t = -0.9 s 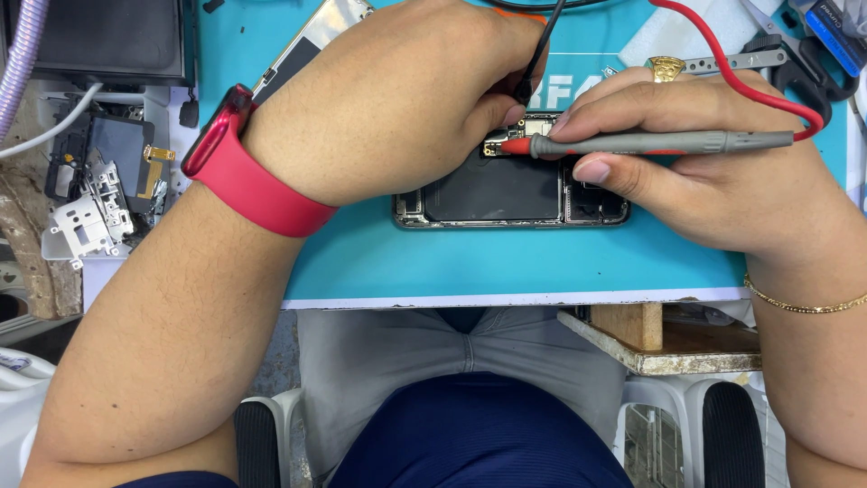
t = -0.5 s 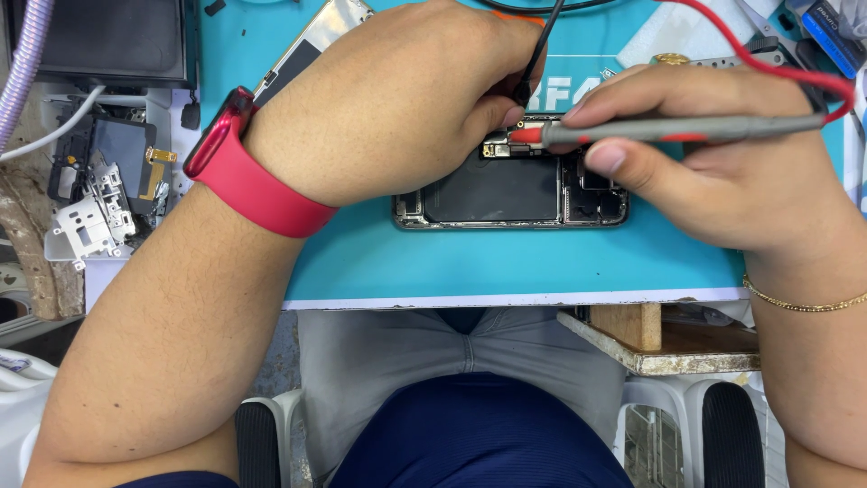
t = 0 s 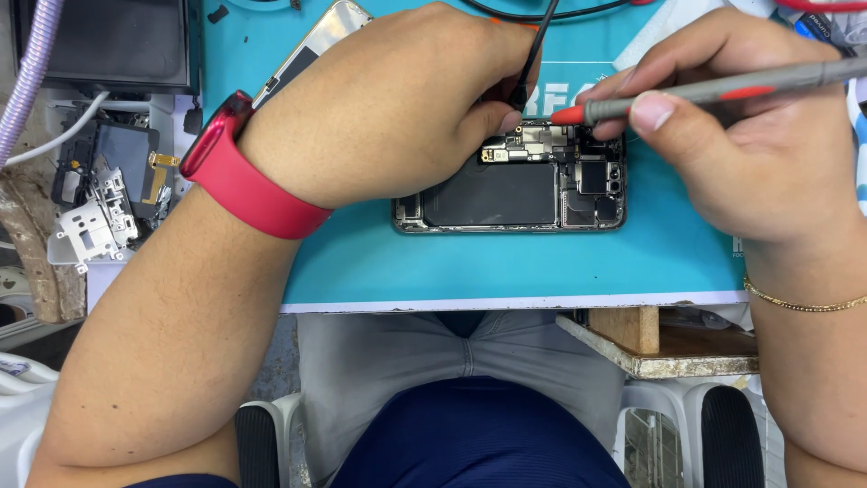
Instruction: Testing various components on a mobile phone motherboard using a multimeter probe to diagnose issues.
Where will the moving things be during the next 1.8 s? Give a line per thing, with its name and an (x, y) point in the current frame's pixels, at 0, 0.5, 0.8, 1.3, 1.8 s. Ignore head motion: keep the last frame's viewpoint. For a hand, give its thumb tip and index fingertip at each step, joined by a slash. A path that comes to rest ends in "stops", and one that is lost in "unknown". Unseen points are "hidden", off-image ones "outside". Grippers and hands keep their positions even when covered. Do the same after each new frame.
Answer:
grey multimeter probe with red tip: (704, 92) (694, 108) (684, 113) stops
left hand: (504, 115)/(514, 101) (476, 110)/(469, 112) (484, 110)/(479, 116) (489, 119)/(477, 115) (487, 121)/(479, 116)
right hand: (631, 96)/(630, 86) (612, 115)/(605, 104) (604, 119)/(596, 108) (599, 121)/(597, 111) (597, 125)/(598, 118)

